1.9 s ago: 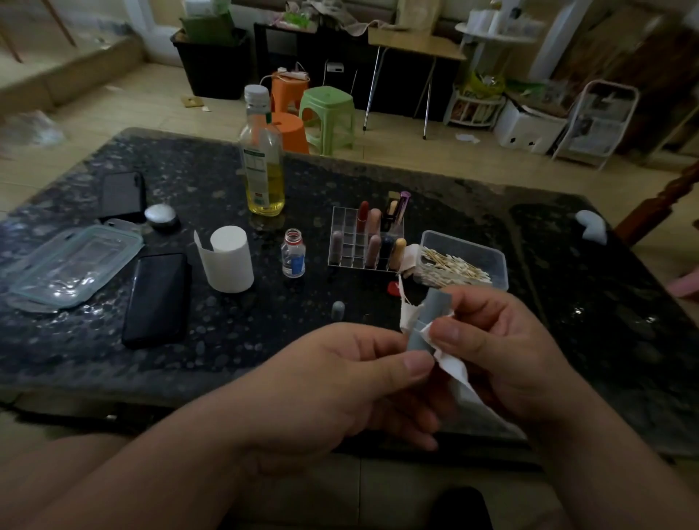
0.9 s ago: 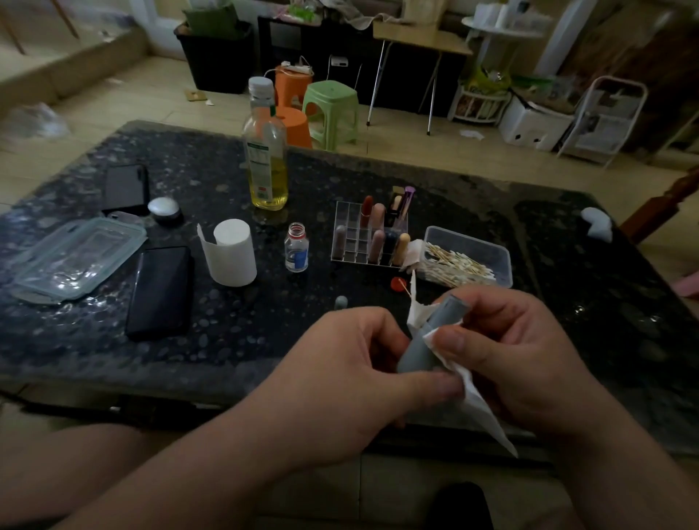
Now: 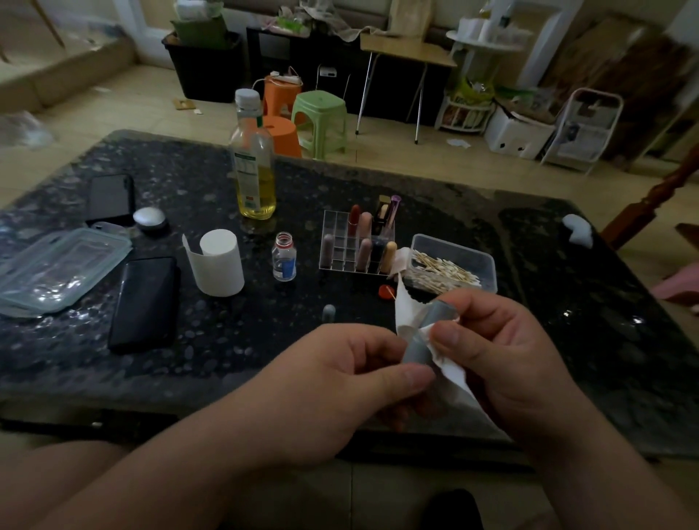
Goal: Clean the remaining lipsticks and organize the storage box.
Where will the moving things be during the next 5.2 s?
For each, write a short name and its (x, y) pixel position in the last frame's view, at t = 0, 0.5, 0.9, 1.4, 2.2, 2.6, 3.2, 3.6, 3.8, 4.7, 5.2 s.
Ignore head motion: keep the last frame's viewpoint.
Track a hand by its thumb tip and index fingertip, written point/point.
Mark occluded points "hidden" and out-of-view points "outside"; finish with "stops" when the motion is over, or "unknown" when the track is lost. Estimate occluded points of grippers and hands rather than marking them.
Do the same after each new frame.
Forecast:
grey-blue lipstick tube with red tip: (426, 337) (426, 340) (416, 345) (420, 344) (431, 340) (432, 341) (431, 339) (414, 329) (424, 338) (437, 353) (433, 343)
white tissue sheet: (446, 364) (447, 361) (438, 372) (441, 376) (449, 380) (447, 378) (446, 375) (432, 351) (444, 363) (470, 400) (450, 370)
left hand: (430, 370)/(434, 380) (438, 374)/(452, 369) (447, 389)/(414, 371) (447, 388)/(418, 371) (437, 378)/(424, 369) (430, 372)/(444, 388) (428, 371)/(435, 371) (424, 369)/(417, 353) (432, 376)/(428, 359) (441, 381)/(462, 381) (436, 377)/(452, 373)
right hand: (433, 334)/(425, 327) (430, 331)/(427, 328) (422, 339)/(415, 335) (417, 339)/(411, 337) (434, 352)/(420, 344) (419, 344)/(413, 338) (434, 347)/(423, 348) (443, 334)/(419, 323) (457, 329)/(429, 328) (456, 331)/(423, 339) (456, 331)/(416, 338)

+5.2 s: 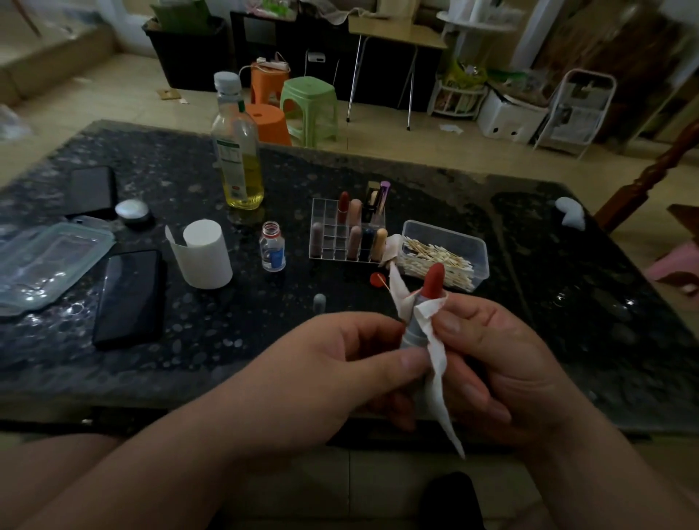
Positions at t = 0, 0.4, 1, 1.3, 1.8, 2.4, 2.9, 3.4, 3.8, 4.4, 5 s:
grey-blue lipstick tube with red tip: (418, 328) (420, 325) (408, 332) (405, 325) (412, 317) (416, 319) (430, 308) (432, 303) (435, 296) (412, 309) (404, 305)
white tissue sheet: (436, 355) (435, 354) (435, 373) (426, 355) (427, 367) (429, 348) (447, 341) (442, 339) (433, 343) (424, 340) (430, 333)
left hand: (421, 362)/(438, 358) (416, 368)/(417, 346) (431, 382)/(410, 368) (424, 367)/(405, 343) (417, 353)/(427, 343) (415, 353)/(407, 346) (431, 330)/(449, 345) (431, 312)/(448, 327) (427, 311)/(438, 318) (414, 315)/(421, 325) (405, 318)/(416, 319)
right hand: (441, 314)/(401, 324) (446, 307)/(417, 327) (434, 316)/(393, 329) (433, 307)/(392, 326) (435, 299)/(412, 334) (439, 316)/(410, 298) (462, 309)/(443, 296) (460, 309)/(452, 298) (445, 309)/(439, 289) (432, 327)/(427, 303) (453, 308)/(444, 317)

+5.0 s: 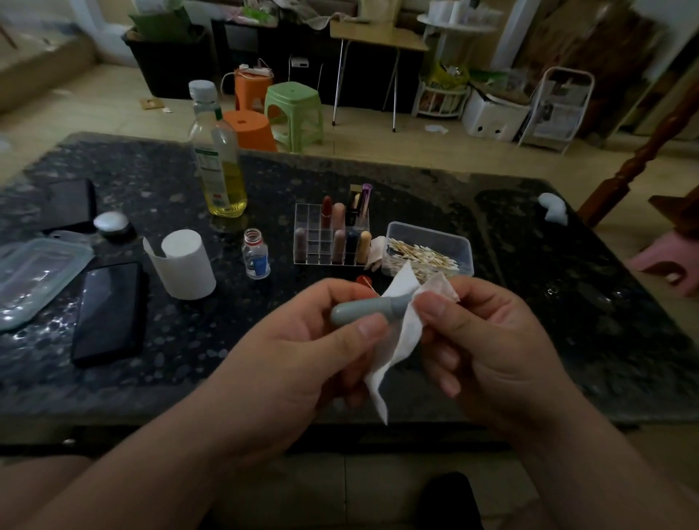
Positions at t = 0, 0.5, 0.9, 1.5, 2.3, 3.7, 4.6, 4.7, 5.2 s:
grey-blue lipstick tube with red tip: (377, 309) (378, 338) (385, 320) (384, 316) (390, 324) (277, 283) (317, 288) (318, 290) (331, 298)
grey-blue lipstick cap: (302, 308) (302, 308) hidden hidden hidden (299, 300) (329, 269) (329, 272) (336, 281)
white tissue sheet: (402, 337) (386, 367) (380, 348) (379, 347) (386, 349) hidden (356, 299) (361, 295) (367, 303)
left hand: (378, 323)/(392, 323) (364, 286)/(336, 377) (367, 316)/(379, 329) (372, 321)/(378, 328) (369, 312)/(372, 353) (276, 288)/(272, 285) (309, 288)/(317, 288) (311, 285)/(322, 293) (331, 303)/(334, 296)
right hand: (424, 310)/(416, 320) (408, 352)/(404, 340) (409, 341)/(409, 321) (389, 338)/(397, 313) (387, 338)/(395, 320) (282, 307)/(290, 297) (325, 272)/(317, 271) (337, 263)/(321, 268) (339, 273)/(334, 274)

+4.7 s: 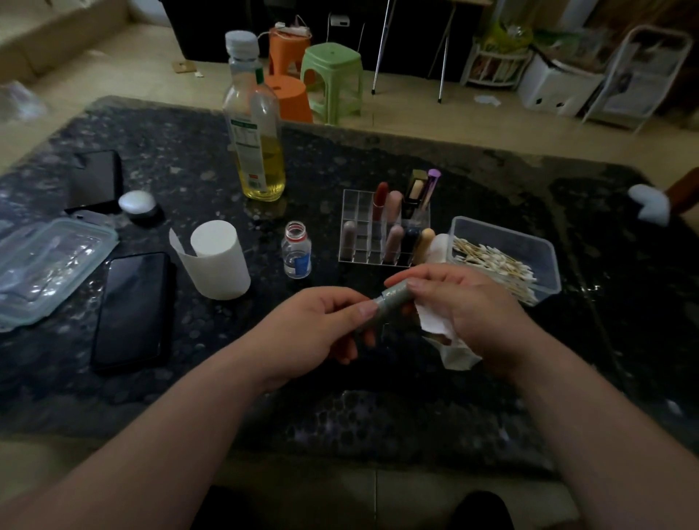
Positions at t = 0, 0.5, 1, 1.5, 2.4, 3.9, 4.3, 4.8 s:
grey-blue lipstick tube with red tip: (378, 308) (394, 321) (379, 325) (365, 292) (376, 247) stops
grey-blue lipstick cap: (399, 293) (408, 306) (388, 313) (382, 278) (383, 233) stops
white tissue sheet: (439, 326) (448, 338) (412, 338) (390, 311) hidden (404, 339) (417, 332) (427, 355)
lilac lipstick tube: (347, 247) (347, 247) (347, 247) (347, 247) (347, 247) (347, 247) (349, 244) (370, 308)
lilac lipstick cap: (348, 229) (348, 229) (348, 229) (348, 229) (348, 229) (348, 229) (349, 230) (365, 271)
left hand: (372, 306)/(387, 317) (399, 333)/(403, 324) (389, 333)/(384, 318) (375, 298)/(370, 282) (358, 277)/(358, 284) (359, 277)/(340, 247) (366, 238)/(354, 207) (389, 274)/(390, 267)
right hand: (407, 280)/(386, 286) (412, 294)/(405, 295) (378, 295)/(399, 306) (373, 278)/(377, 271) (378, 229)/(384, 214) (409, 310)/(402, 302) (418, 299)/(408, 284) (406, 308)/(390, 288)

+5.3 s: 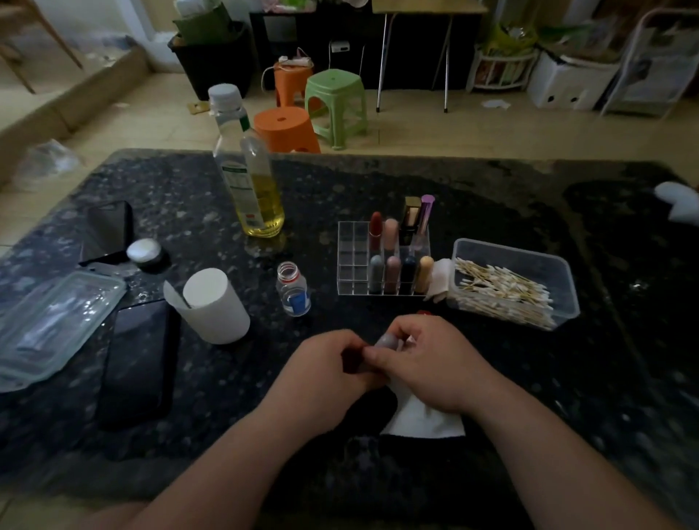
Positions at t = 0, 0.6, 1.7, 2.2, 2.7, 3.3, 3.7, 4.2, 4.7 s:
white tissue sheet: (417, 413) (435, 392) (441, 440) (495, 445) (484, 476) (498, 417) (474, 425) (448, 452) (435, 498)
lilac lipstick tube: (369, 362) (357, 335) hidden hidden (347, 378) stops
lilac lipstick cap: (387, 343) (406, 335) (383, 351) (380, 387) (403, 400) (396, 397) (405, 407) (400, 397) (381, 441)
left hand: (387, 374)/(373, 363) (366, 349)/(358, 333) (387, 368)/(387, 344) (416, 428)/(396, 384) (446, 449)/(429, 431) (432, 450)/(419, 414) (432, 459)/(414, 410) (412, 420)/(432, 422) (391, 405)/(369, 491)
right hand: (363, 350)/(378, 355) (391, 337)/(397, 342) (401, 383)/(378, 348) (454, 381)/(466, 333) (450, 403)/(441, 331) (492, 357)/(507, 350) (432, 411)/(440, 398) (438, 422)/(429, 408) (409, 503)/(379, 409)

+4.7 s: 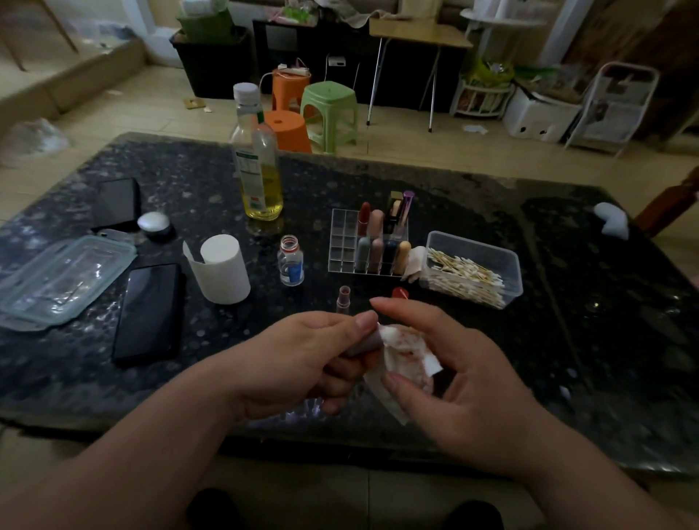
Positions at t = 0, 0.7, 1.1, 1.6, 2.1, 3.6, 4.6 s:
white tissue sheet: (402, 357) (400, 349) (381, 352) (396, 355) (385, 343) (394, 342) (394, 339)
lilac lipstick cap: (366, 341) (365, 327) (357, 331) (371, 332) (362, 325) stops
left hand: (375, 309)/(359, 355) (386, 318)/(381, 328) (366, 306)/(371, 346) (378, 320)/(368, 332) (371, 300)/(382, 337) (385, 295)/(381, 348) (370, 298)/(379, 350)
right hand: (384, 373)/(370, 295) (386, 367)/(390, 277) (375, 397)/(357, 285) (398, 383)/(395, 261) (382, 386)/(376, 263) (378, 367)/(386, 254) (381, 369)/(378, 258)

